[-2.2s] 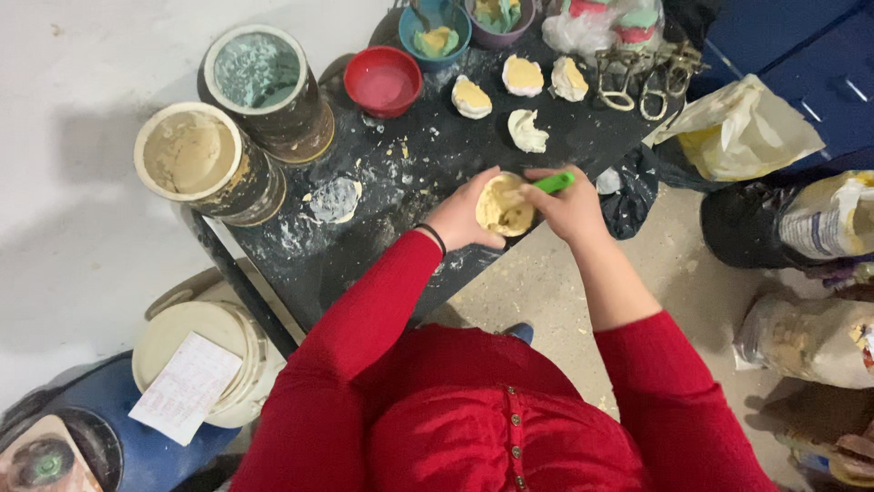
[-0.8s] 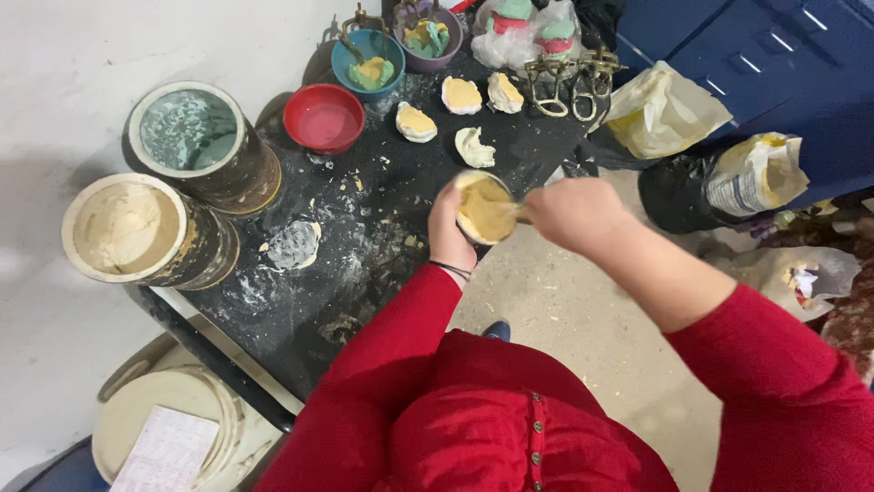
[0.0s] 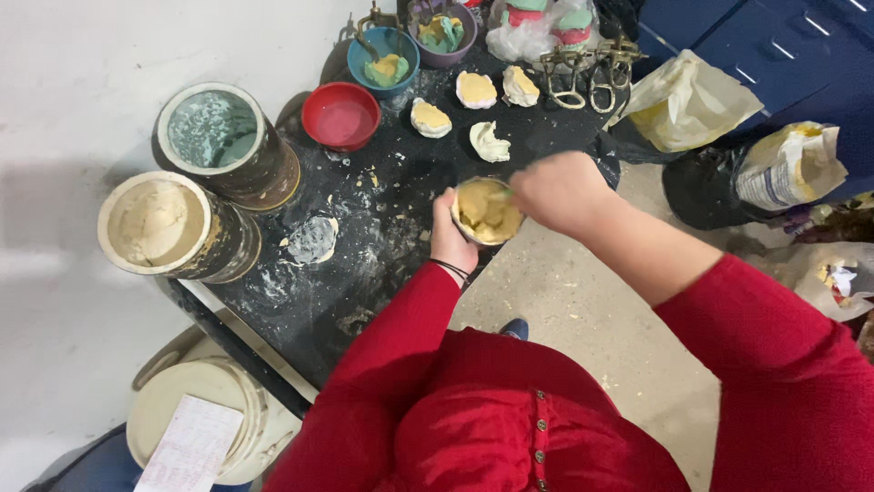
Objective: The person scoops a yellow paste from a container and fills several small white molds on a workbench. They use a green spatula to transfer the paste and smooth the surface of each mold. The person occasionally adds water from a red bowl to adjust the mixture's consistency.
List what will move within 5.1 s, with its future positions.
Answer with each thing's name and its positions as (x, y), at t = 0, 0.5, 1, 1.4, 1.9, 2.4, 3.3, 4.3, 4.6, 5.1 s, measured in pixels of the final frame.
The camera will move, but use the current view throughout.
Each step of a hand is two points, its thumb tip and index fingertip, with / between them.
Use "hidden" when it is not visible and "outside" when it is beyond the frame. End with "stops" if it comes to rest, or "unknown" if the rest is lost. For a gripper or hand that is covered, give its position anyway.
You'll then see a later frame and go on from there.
small mixing bowl of yellow paste: (488, 210) (479, 207) (485, 216) (475, 214) (485, 217) (490, 223) (466, 208) (474, 210) (457, 202) (454, 197)
green spatula: (507, 195) (503, 221) (511, 202) (500, 231) (515, 213) (510, 209) (520, 208) (529, 234) (557, 214) (496, 210)
left hand: (450, 187)/(467, 183) (444, 186)/(461, 185) (451, 191)/(469, 191) (446, 189)/(456, 188) (452, 194)/(468, 196) (460, 197)/(474, 198) (430, 184)/(447, 187) (436, 186)/(453, 182) (413, 183)/(446, 172) (413, 184)/(439, 172)
right hand: (521, 194)/(531, 197) (523, 223)/(533, 233) (526, 197)/(535, 203) (519, 225)/(529, 237) (533, 212)/(547, 222) (521, 206)/(533, 211) (546, 213)/(551, 204) (551, 236)/(553, 248) (565, 229)/(556, 231) (509, 236)/(499, 238)

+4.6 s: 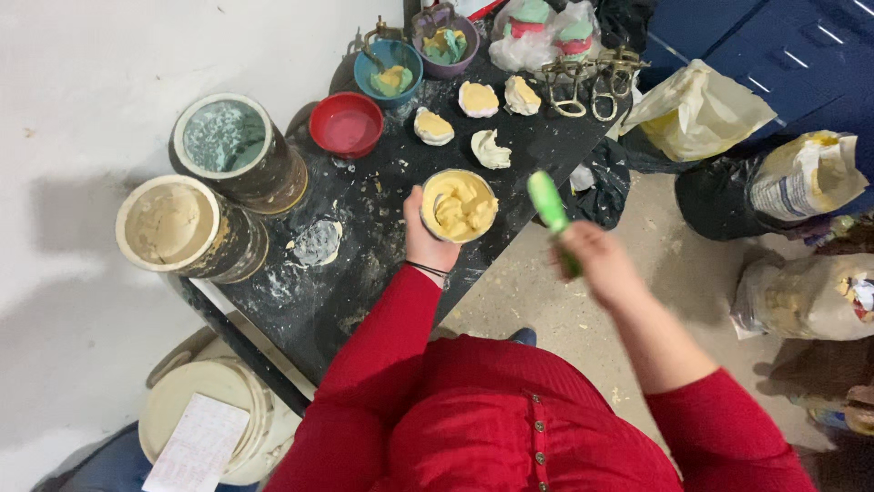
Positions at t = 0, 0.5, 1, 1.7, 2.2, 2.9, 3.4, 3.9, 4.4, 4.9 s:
small mixing bowl of yellow paste: (457, 206) (455, 202) (448, 204) (407, 233) (370, 233) (402, 210) (467, 203) stops
green spatula: (554, 219) (493, 214) (523, 220) (414, 147) (336, 163) (360, 140) (432, 130) stops
red bowl: (345, 124) (345, 124) (345, 124) (345, 124) (344, 121) (468, 134) (555, 176) (547, 179) (536, 177) (533, 176)
left hand: (413, 188)/(447, 178) (415, 189)/(441, 178) (407, 186)/(436, 180) (366, 204)/(403, 196) (325, 213)/(358, 200) (354, 192)/(390, 177) (431, 178)/(454, 168) (434, 182)/(451, 172) stops
right hand: (562, 233)/(554, 235) (505, 239)/(496, 242) (548, 227)/(536, 217) (413, 178)/(418, 177) (363, 157)/(367, 116) (493, 177)/(507, 160) (585, 219)/(603, 205) (582, 215)/(596, 202) (571, 210)/(584, 197) (571, 208)/(581, 197)

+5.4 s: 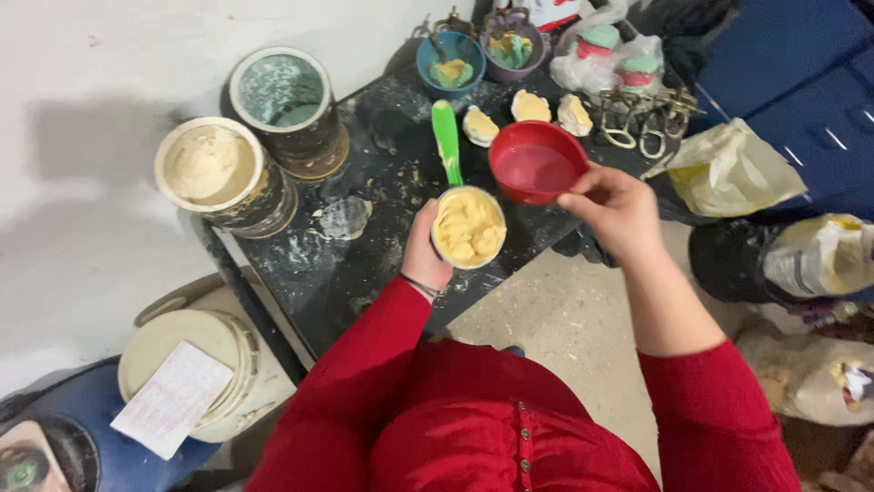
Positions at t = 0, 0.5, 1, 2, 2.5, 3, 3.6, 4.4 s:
small mixing bowl of yellow paste: (468, 227) (413, 241) (456, 233) (567, 243) (558, 214) (548, 216) stops
green spatula: (448, 150) (383, 173) (441, 158) (582, 204) (592, 217) (585, 211) (568, 222) (574, 206)
red bowl: (538, 163) (405, 109) stops
left hand: (435, 202)/(456, 195) (380, 222)/(398, 213) (430, 201)/(449, 198) (559, 205)/(568, 202) (539, 186)/(545, 180) (518, 187)/(538, 183) stops
right hand: (558, 199)/(575, 190) (418, 138)/(429, 131) (457, 188)/(447, 190) (613, 188)/(611, 188) (618, 228)/(632, 237) (605, 211)/(617, 221) (586, 220)/(595, 236) (591, 208)/(608, 212)

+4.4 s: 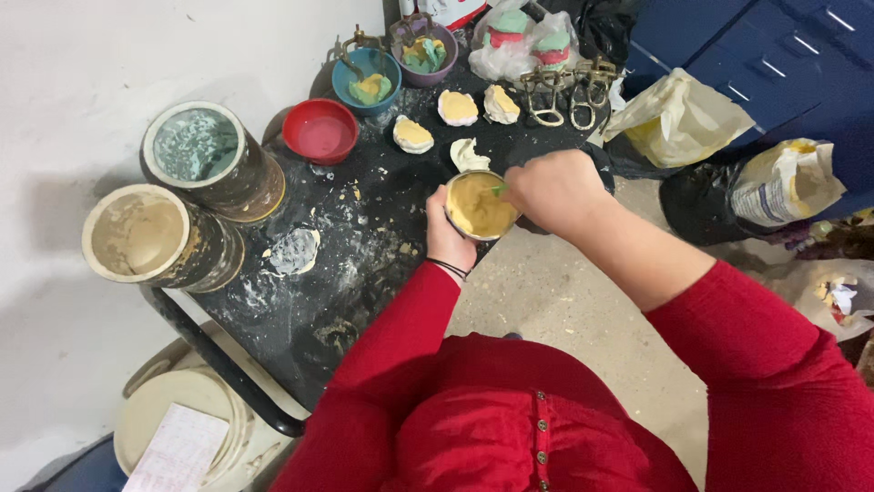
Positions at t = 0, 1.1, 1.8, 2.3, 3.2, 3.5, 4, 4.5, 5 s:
green spatula: (498, 190) (494, 212) (496, 197) (502, 217) (503, 215) (514, 209) (540, 210) (524, 217) (532, 222)
right hand: (515, 188)/(530, 189) (519, 201)/(523, 213) (515, 194)/(523, 204) (516, 218)/(534, 220) (516, 214)/(531, 220) (529, 209)/(537, 210) (574, 218)/(554, 207) (543, 223)/(542, 234) (550, 229)/(516, 252)

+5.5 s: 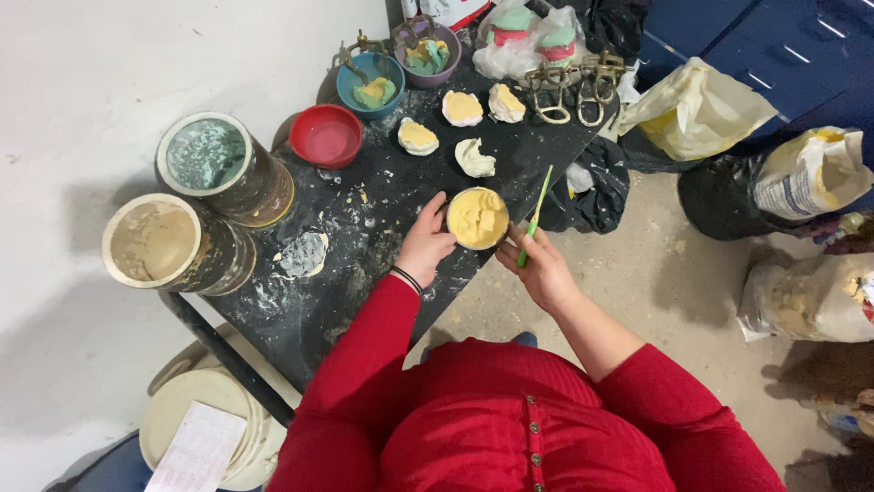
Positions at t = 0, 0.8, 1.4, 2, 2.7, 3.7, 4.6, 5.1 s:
green spatula: (535, 217) (565, 219) (572, 163) (575, 174) (560, 171) (531, 211) (513, 236) (533, 228)
white dental mold: (474, 159) (480, 156) (506, 161) (500, 204) (474, 203) (455, 239) (447, 215) (442, 213)
left hand: (458, 239)/(442, 192) (484, 185)/(477, 120) (510, 197)/(509, 110) (503, 245)/(495, 166) (491, 241)/(474, 167) (468, 260)/(421, 205) (468, 232)/(427, 194) (461, 242)/(422, 185)
right hand: (525, 236)/(520, 237) (549, 237)/(544, 239) (528, 196)/(542, 192) (517, 222)/(540, 215) (532, 206)/(534, 206) (544, 217)/(553, 205) (520, 236)/(518, 225) (560, 227)/(554, 224)

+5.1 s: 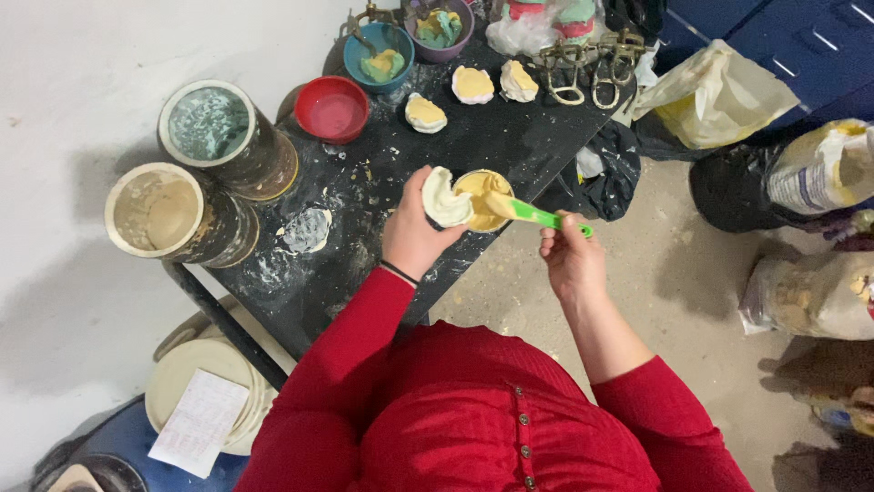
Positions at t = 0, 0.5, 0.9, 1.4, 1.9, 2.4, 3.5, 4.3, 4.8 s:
green spatula: (538, 216) (533, 207) (526, 209) (543, 218) (549, 220) (548, 220) (549, 184) (539, 206) (561, 207)
white dental mold: (445, 198) (483, 189) (478, 188) (473, 190) (470, 192) (472, 191) (481, 196) (476, 192) (471, 190)
left hand: (464, 227)/(426, 168) (506, 221)/(460, 166) (499, 221)/(456, 164) (492, 218)/(451, 165) (486, 222)/(451, 165) (494, 224)/(453, 164) (497, 226)/(467, 168) (495, 224)/(457, 164) (489, 225)/(450, 163)
right hand: (566, 216)/(560, 213) (543, 215)/(548, 204) (536, 210)/(539, 204) (547, 226)/(550, 216) (560, 233)/(558, 222) (559, 230)/(560, 220) (566, 179)/(568, 176) (550, 205)/(562, 202) (582, 217)/(589, 208)

